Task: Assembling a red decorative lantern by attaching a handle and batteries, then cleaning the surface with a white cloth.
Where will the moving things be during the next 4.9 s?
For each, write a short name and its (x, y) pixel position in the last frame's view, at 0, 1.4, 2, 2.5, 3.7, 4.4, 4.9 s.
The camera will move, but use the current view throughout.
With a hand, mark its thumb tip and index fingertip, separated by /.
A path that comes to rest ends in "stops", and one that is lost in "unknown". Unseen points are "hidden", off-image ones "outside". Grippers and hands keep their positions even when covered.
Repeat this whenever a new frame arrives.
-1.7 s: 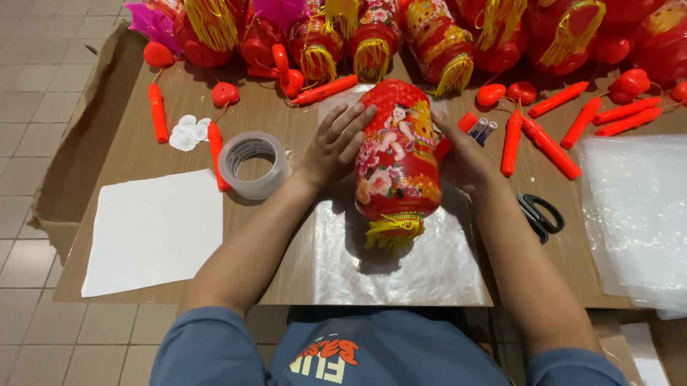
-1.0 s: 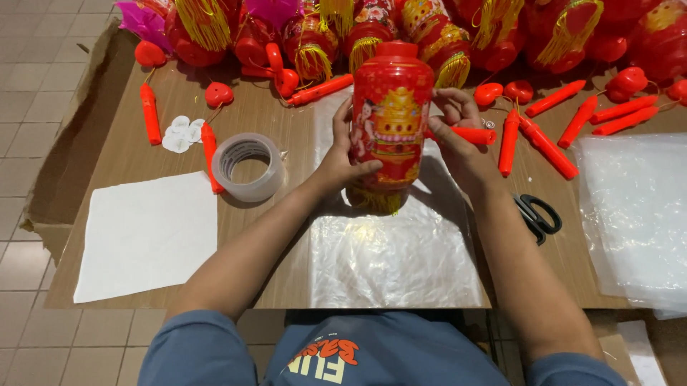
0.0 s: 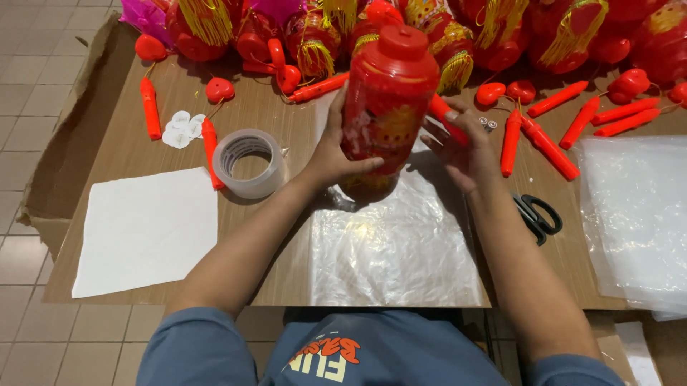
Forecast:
red decorated lantern with yellow tassel: (386, 107) (390, 115) (379, 108) (374, 107) (370, 99) (355, 92) (355, 92)
red tube handle: (449, 118) hidden (437, 155) (443, 154) (423, 175) (408, 163) (400, 163)
red handle cap on a wire: hidden hidden (449, 108) (436, 117) (389, 152) (383, 157) (378, 154)
left hand: (388, 166)/(348, 79) (352, 121)/(344, 92) (346, 100)/(376, 108) (376, 110)/(361, 99) (356, 120)/(342, 84) (386, 153)/(382, 157) (385, 142)/(369, 162)
right hand: (449, 117)/(448, 101) (404, 149)/(432, 101) (439, 117)/(444, 92) (435, 117)/(436, 116) (401, 159)/(393, 151) (397, 174)/(384, 149) (390, 178)/(395, 157)

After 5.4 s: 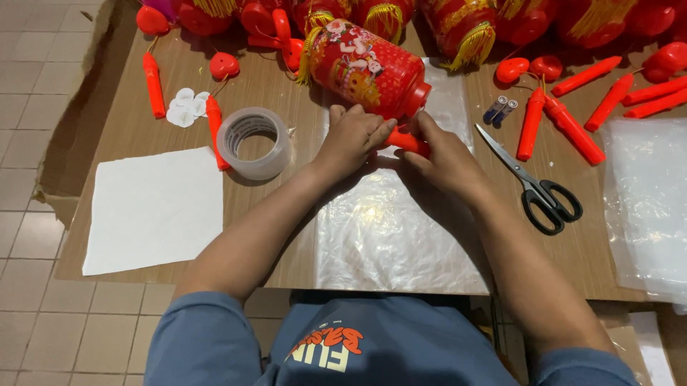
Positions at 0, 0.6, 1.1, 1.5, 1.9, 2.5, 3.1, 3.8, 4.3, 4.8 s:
red tube handle: (409, 143) (407, 138) (408, 138) (450, 121) (419, 137) (412, 137) (416, 142) (418, 143) (419, 146) (430, 115)
red handle cap on a wire: (389, 135) (388, 135) (387, 133) (391, 137) (393, 187) stops
blue and white battery: (495, 109) (495, 109) (495, 109) (495, 109) (495, 109) (500, 104) (455, 113) hidden hidden hidden
blue and white battery: (505, 113) (505, 113) (505, 113) (505, 113) (505, 113) (510, 108) (477, 128) (475, 116) (444, 132) (461, 83)
left hand: (397, 123)/(378, 144) (394, 117)/(372, 147) (392, 113)/(371, 146) (392, 126)/(376, 142) (412, 170)/(407, 150) (413, 159)/(399, 159) (413, 164)/(400, 162) (412, 165)/(398, 164) (416, 168)/(401, 168) (410, 160)/(406, 143)
right hand: (403, 158)/(407, 135) (398, 152)/(402, 129) (395, 147)/(397, 128) (439, 101)/(440, 105) (425, 112)/(426, 120) (487, 111)/(501, 92) (463, 105)/(465, 98) (463, 90)/(481, 97) (455, 97)/(451, 98) (432, 110)/(430, 84)

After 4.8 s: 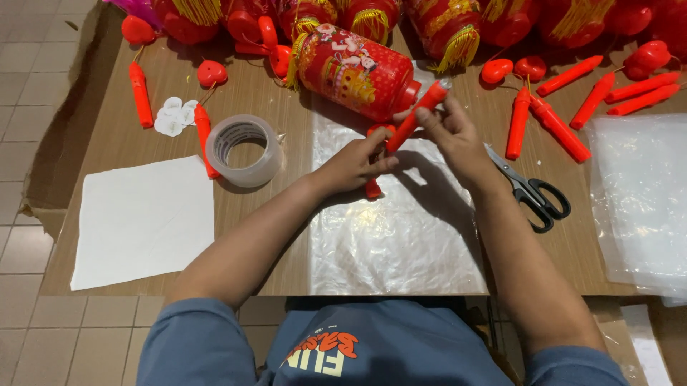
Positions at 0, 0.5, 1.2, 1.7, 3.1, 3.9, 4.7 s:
red tube handle: (415, 117) (443, 107) (414, 135) (408, 131) (398, 137) (411, 137) (411, 130)
red handle cap on a wire: (372, 190) (371, 188) (374, 136) (376, 131) (370, 133) (371, 129) (365, 124)
blue and white battery: (444, 85) (457, 66) hidden hidden hidden hidden hidden
left hand: (398, 162)/(394, 146) (368, 195)/(372, 185) (381, 137)/(378, 130) (376, 122)/(372, 139) (375, 137)/(381, 120) (376, 133)/(382, 117) (374, 126)/(379, 110)
right hand: (417, 112)/(414, 87) (443, 96)/(441, 92) (408, 147)/(403, 126) (405, 145)/(405, 123) (391, 146)/(392, 134) (411, 150)/(417, 131) (407, 143)/(415, 121)

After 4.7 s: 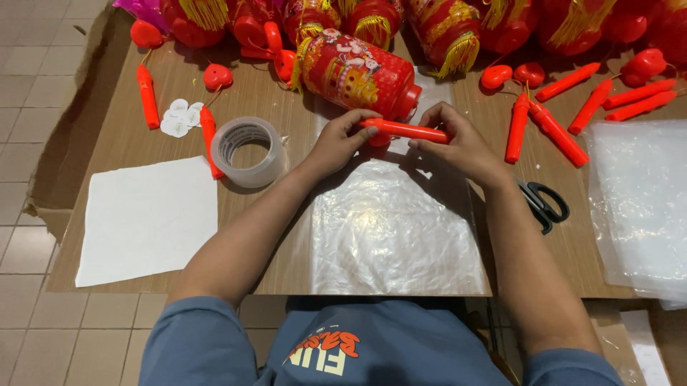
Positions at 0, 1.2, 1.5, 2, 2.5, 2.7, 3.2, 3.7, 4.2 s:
red decorated lantern with yellow tassel: (359, 76) (359, 76) (359, 76) (359, 76) (359, 76) (359, 76) (359, 76) (357, 82) (357, 91)
red tube handle: (414, 132) (408, 131) (407, 135) (402, 138) (403, 143) (396, 140) (400, 138) (423, 120) (462, 136)
red handle cap on a wire: (371, 124) (371, 123) (371, 127) (374, 130) (378, 134) (377, 126) (376, 129) (403, 105) (441, 110)
left hand: (378, 128)/(383, 112) (380, 126)/(382, 116) (381, 126)/(381, 122) (383, 134)/(387, 121) (388, 140)/(391, 126) (381, 130)/(387, 117) (381, 135)/(382, 121) (335, 112)/(341, 77) (356, 129)/(363, 83)
right hand: (411, 145)/(419, 123) (408, 141)/(406, 133) (404, 145)/(403, 129) (406, 142)/(399, 145) (388, 147)/(394, 157) (399, 146)/(384, 141) (391, 143)/(379, 135) (426, 128)/(421, 136) (474, 134)/(444, 149)

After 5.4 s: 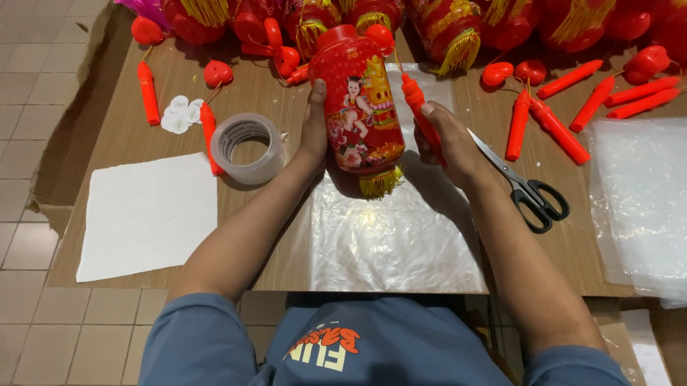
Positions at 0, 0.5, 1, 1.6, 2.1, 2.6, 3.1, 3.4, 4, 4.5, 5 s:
red decorated lantern with yellow tassel: (357, 105) (377, 92) (362, 99) (349, 88) stops
red tube handle: (427, 127) (456, 108) (440, 131) (399, 149) (393, 139) (379, 142) (373, 145) (366, 136) (366, 140) (362, 143) (380, 125)
red handle cap on a wire: (410, 88) (455, 60) (420, 96) (378, 140) (369, 139) (351, 146) (344, 148) (348, 141) (351, 144) (343, 148) (366, 174)
left hand: (326, 76)/(339, 65) (366, 114)/(341, 65) (370, 157)/(385, 102) (385, 148)/(388, 131) (378, 142)/(373, 136) (363, 158)/(361, 137) (361, 143)/(348, 154) (358, 153)/(356, 134) (363, 163)/(362, 131) (360, 144)/(341, 155) (374, 185)/(363, 173)
right hand: (423, 103)/(414, 128) (473, 78)/(441, 107) (457, 114)/(418, 141) (407, 146)/(391, 149) (394, 154)/(387, 132) (375, 170)/(373, 148) (375, 170)/(379, 151) (377, 157)/(370, 140) (371, 169)/(372, 136) (376, 160)/(371, 137) (392, 138)/(389, 119)

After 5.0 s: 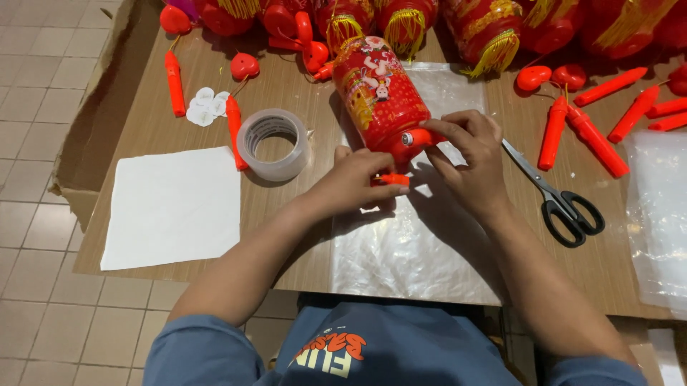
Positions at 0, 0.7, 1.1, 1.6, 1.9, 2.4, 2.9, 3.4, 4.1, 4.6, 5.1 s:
red tube handle: (427, 136) (440, 134) (442, 131) (444, 133) (474, 117) (449, 155) (459, 153) stops
red handle cap on a wire: (395, 180) (421, 235) stops
blue and white battery: hidden hidden hidden (395, 162) (398, 148) (404, 161) (404, 184) (518, 88) (526, 103) stops
blue and white battery: (408, 138) (391, 165) (392, 162) (400, 173) (390, 168) (398, 187) (397, 206) (403, 175) (404, 176) (398, 175) (471, 122)
left hand: (405, 193)/(393, 179) (382, 134)/(411, 158) (384, 138)/(413, 156) (387, 142)/(414, 166) (390, 145)/(403, 156) (410, 166)/(401, 182) (411, 185)/(391, 203) (397, 175)/(400, 179) (414, 182)/(411, 178) (414, 179)/(400, 176) (417, 179)/(411, 170)
right hand: (426, 145)/(425, 126) (430, 149)/(418, 138) (443, 138)/(436, 121) (436, 147)/(426, 133) (458, 124)/(469, 97) (438, 157)/(450, 131) (410, 193)/(405, 180) (503, 96)/(519, 91) (518, 109)/(525, 108) (448, 150)/(456, 126) (473, 139)/(470, 106)

